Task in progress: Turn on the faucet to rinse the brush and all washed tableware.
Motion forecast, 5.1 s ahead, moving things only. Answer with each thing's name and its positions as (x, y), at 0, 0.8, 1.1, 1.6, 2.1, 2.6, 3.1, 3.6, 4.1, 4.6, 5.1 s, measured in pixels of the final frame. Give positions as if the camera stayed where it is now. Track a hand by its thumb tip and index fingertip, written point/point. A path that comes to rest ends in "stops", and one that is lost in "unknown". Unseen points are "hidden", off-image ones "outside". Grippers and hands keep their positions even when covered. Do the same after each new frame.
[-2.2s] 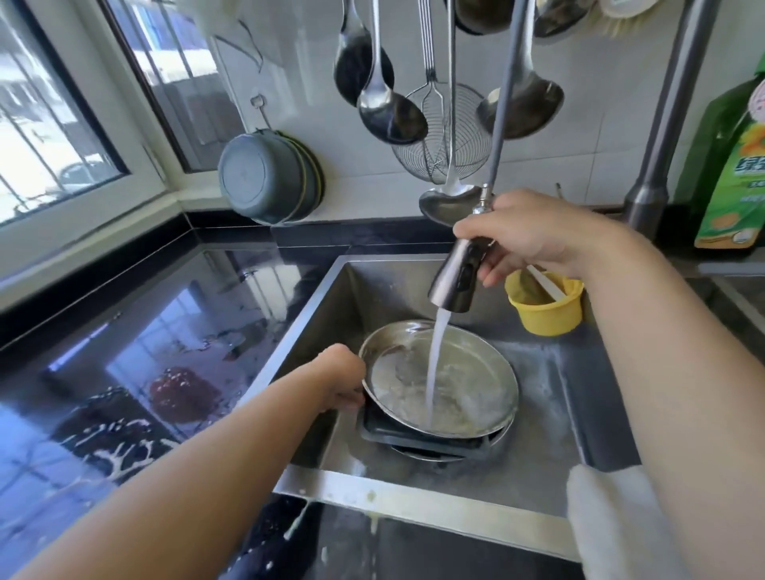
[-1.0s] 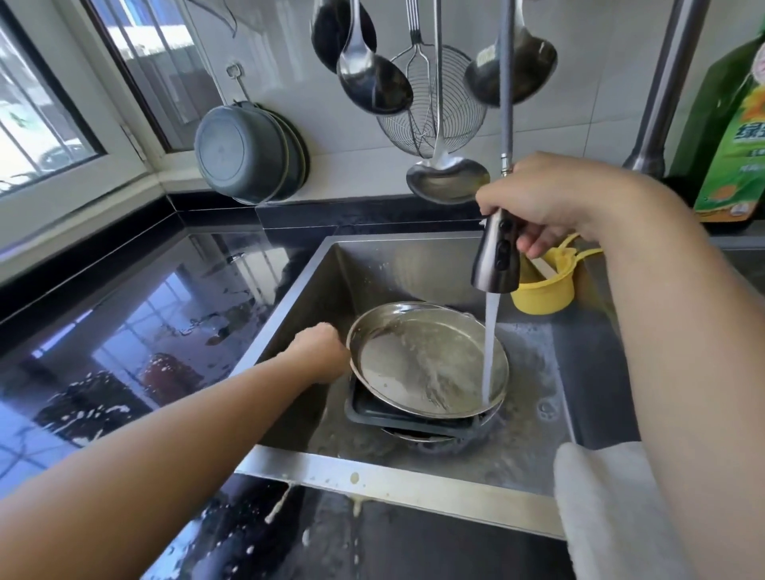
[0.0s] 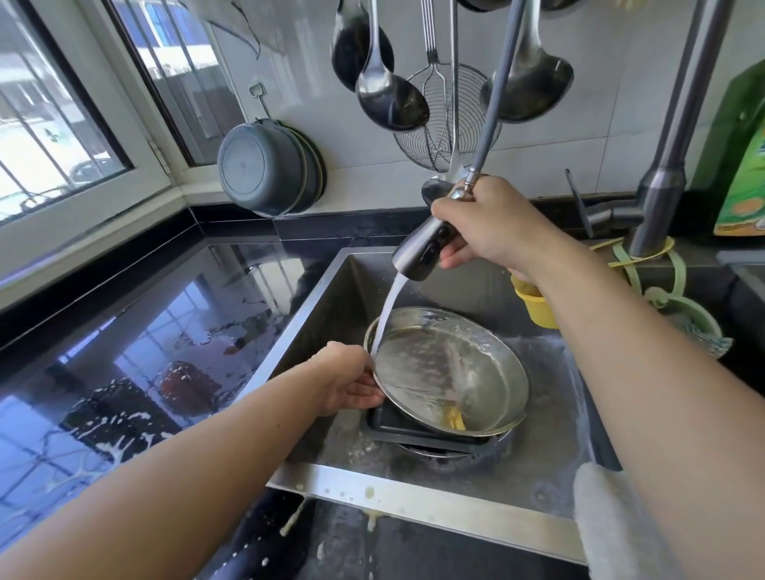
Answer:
round stainless steel pan: (447, 371) (450, 370) (458, 358) (484, 338) (491, 347) (491, 352) (495, 355) (492, 354) (396, 302) (401, 331) (431, 319)
pull-out faucet spray head: (424, 244) (457, 229) (496, 231) (554, 256) (461, 259) (451, 236) (471, 258) (570, 252) (555, 231) (455, 205) (452, 212)
left hand: (368, 372)/(373, 373) (372, 367)/(381, 374) (383, 344)/(388, 348) (437, 329)/(427, 298) (443, 335)/(433, 251) (444, 349)/(425, 265) (449, 348)/(426, 273) (436, 349)/(446, 342) (399, 215)/(391, 233) (384, 269)/(393, 266) (381, 266)/(383, 246)
right hand: (437, 209)/(442, 221) (468, 195)/(470, 200) (498, 192)/(509, 186) (531, 220)/(547, 224) (466, 224)/(471, 233) (461, 207)/(470, 212) (472, 224)/(478, 234) (553, 216)/(566, 222) (551, 197)/(554, 190) (473, 154)/(471, 163) (470, 158)/(468, 168)

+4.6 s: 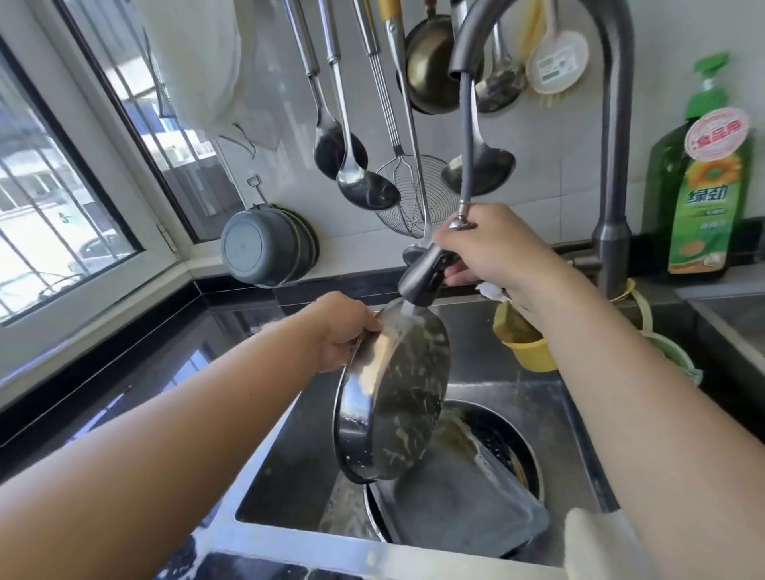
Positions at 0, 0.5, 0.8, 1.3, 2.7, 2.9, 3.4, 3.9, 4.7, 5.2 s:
round stainless steel pan: (392, 390) (422, 374) (399, 376) (405, 392) (402, 380) (407, 384) (412, 388) (412, 374) (430, 427) (402, 382)
pull-out faucet spray head: (427, 274) (425, 280) (466, 284) (427, 286) (435, 280) (456, 277) (429, 277) (421, 283) (503, 275) (420, 287)
left hand: (372, 333)/(379, 330) (370, 329)/(370, 310) (330, 351)/(333, 328) (343, 358)/(347, 342) (356, 321)/(371, 325) (363, 321)/(376, 323) (370, 333)/(390, 330) (347, 317)/(364, 309) (439, 393)/(413, 371) (349, 412)/(355, 414)
right hand: (436, 232)/(436, 238) (433, 236)/(434, 243) (458, 239)/(464, 246) (426, 235)/(438, 250) (433, 232)/(447, 245) (448, 229)/(465, 241) (432, 230)/(443, 244) (430, 235)/(438, 247) (496, 233)/(501, 235) (430, 245)/(434, 257)

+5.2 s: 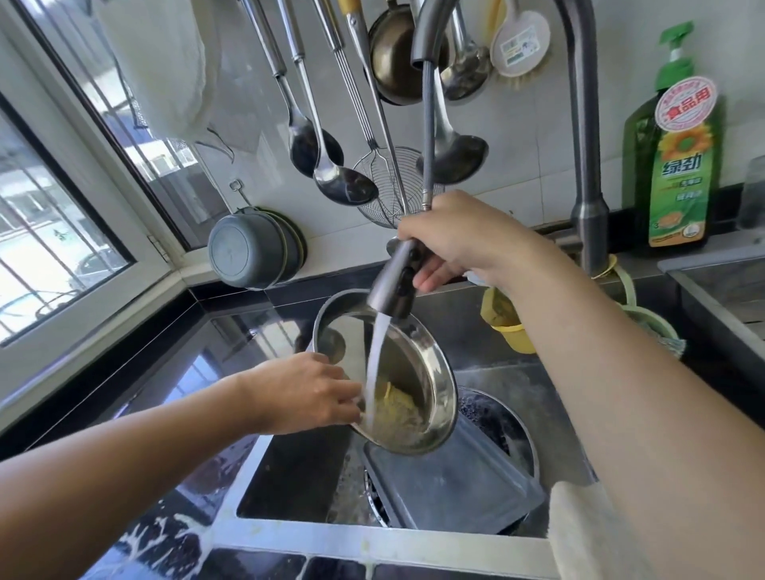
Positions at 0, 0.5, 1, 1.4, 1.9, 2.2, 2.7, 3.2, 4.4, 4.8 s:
round stainless steel pan: (386, 372) (388, 391) (375, 390) (351, 375) (506, 288) outside outside (706, 350) stops
gray rectangular baking tray: (457, 478) (457, 478) (457, 478) (457, 478) (457, 478) (457, 478) (457, 478) (457, 478) (383, 426) (394, 418)
pull-out faucet spray head: (396, 279) (380, 269) (437, 271) (443, 228) (430, 164) (430, 164) (430, 164) (430, 164) (401, 309) (372, 300)
left hand: (341, 406)/(347, 407) (338, 434)/(347, 432) (343, 404)/(361, 403) (365, 313)/(355, 334) (401, 201)/(409, 183) (630, 230)/(634, 219) (722, 343)/(721, 339) (369, 436)/(365, 450) (337, 372)/(336, 367) (342, 365)/(340, 361)
right hand: (405, 236)/(410, 248) (396, 227)/(399, 235) (430, 224)/(442, 222) (466, 235)/(488, 214) outside outside outside (550, 331)/(543, 320) (402, 274)/(407, 273) (383, 260)/(382, 257)

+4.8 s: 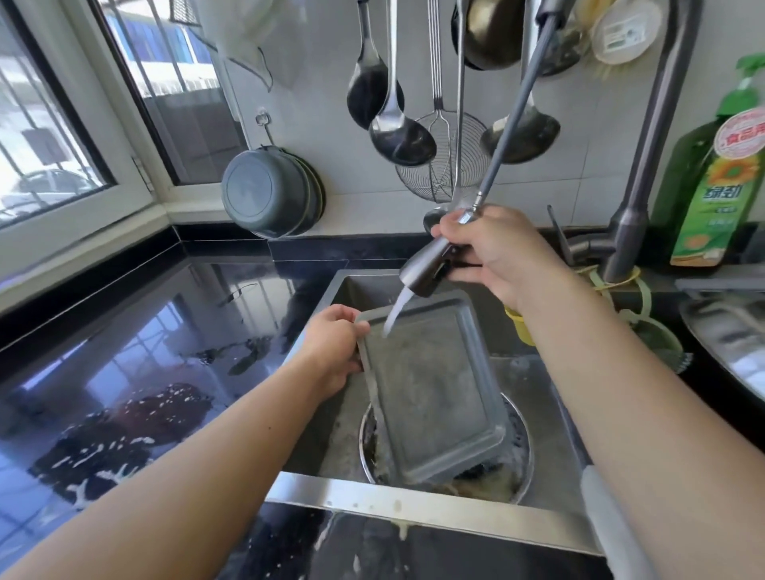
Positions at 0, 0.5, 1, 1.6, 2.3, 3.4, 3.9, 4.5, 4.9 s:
gray rectangular baking tray: (430, 386) (428, 386) (420, 386) (413, 388) (423, 385) (429, 395) (432, 398) (430, 396) (433, 381)
pull-out faucet spray head: (430, 263) (411, 257) (491, 268) (472, 271) (542, 277) (498, 264) (511, 259) (506, 261) (488, 261)
left hand: (363, 329)/(363, 325) (389, 309)/(389, 313) (377, 309)/(380, 312) (376, 298)/(377, 306) (363, 314)/(384, 312) (362, 319)/(372, 320) (364, 315)/(374, 326) (369, 309)/(378, 308) (383, 292)/(390, 277)
right hand: (441, 225)/(441, 222) (425, 221)/(430, 217) (483, 232)/(486, 228) (465, 233)/(470, 233) (507, 246)/(515, 242) (464, 228)/(475, 222) (480, 224)/(494, 221) (453, 228)/(465, 225) (438, 225)/(449, 226)

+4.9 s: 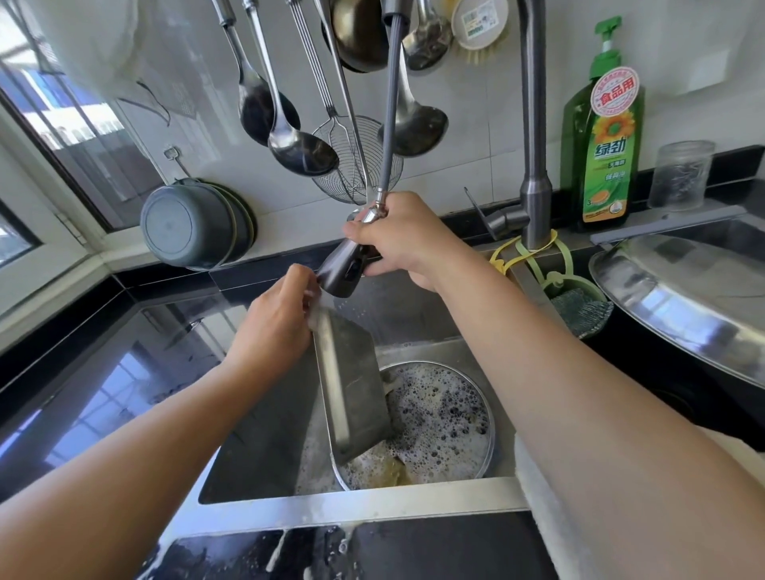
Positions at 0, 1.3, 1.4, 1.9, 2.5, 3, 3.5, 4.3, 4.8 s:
round stainless steel pan: (691, 305) (691, 305) (691, 305) (691, 305) (691, 305) outside outside outside (669, 303)
gray rectangular baking tray: (350, 383) (359, 375) (340, 391) (367, 384) (323, 372) (374, 363) outside hidden hidden
pull-out faucet spray head: (344, 264) (455, 248) (453, 248) (361, 264) (406, 256) (398, 135) stops
left hand: (310, 303)/(310, 288) (294, 315)/(300, 325) (292, 316)/(293, 331) (294, 345)/(305, 343) (263, 318)/(278, 322) (330, 290)/(336, 288) (711, 301)/(764, 266) (527, 331)/(546, 328) (355, 419)/(348, 418)
right hand: (345, 229)/(358, 228) (434, 220)/(448, 210) (434, 220)/(446, 211) (359, 231)/(367, 228) (401, 248)/(412, 234) (688, 321)/(671, 279) outside (748, 319)/(741, 306) (460, 329)/(485, 351)

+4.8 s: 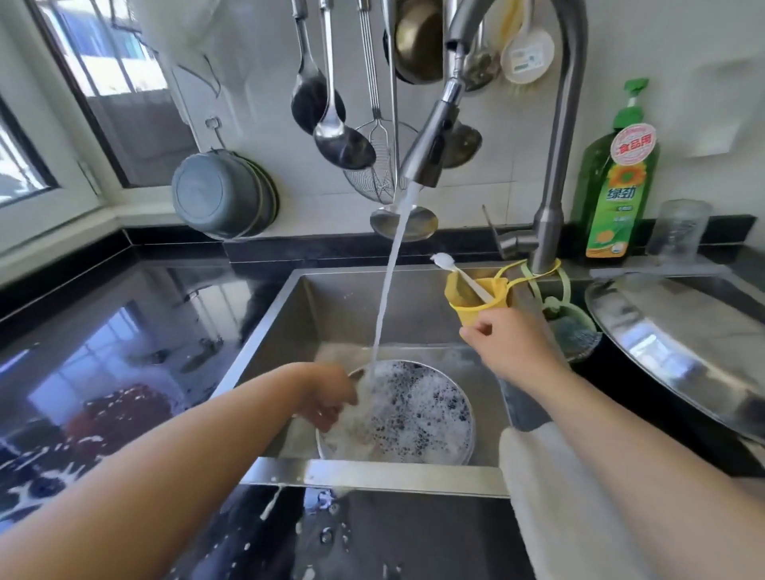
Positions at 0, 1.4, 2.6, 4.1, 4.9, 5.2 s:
pull-out faucet spray head: (430, 141) (430, 141) (410, 282) (427, 283) (441, 279) (421, 281)
black perforated round plate: hidden (381, 361) (376, 355) (381, 369) (393, 390) (406, 381)
left hand: (348, 403)/(339, 402) (356, 336)/(370, 332) (328, 361)/(349, 338) (345, 349)/(358, 348) (364, 358)/(368, 367) (372, 360)/(379, 365)
right hand: (463, 333)/(483, 356) (465, 345)/(465, 358) (397, 280)/(405, 256) (409, 278)/(427, 260) (425, 274)/(441, 253) (405, 276)/(422, 257)

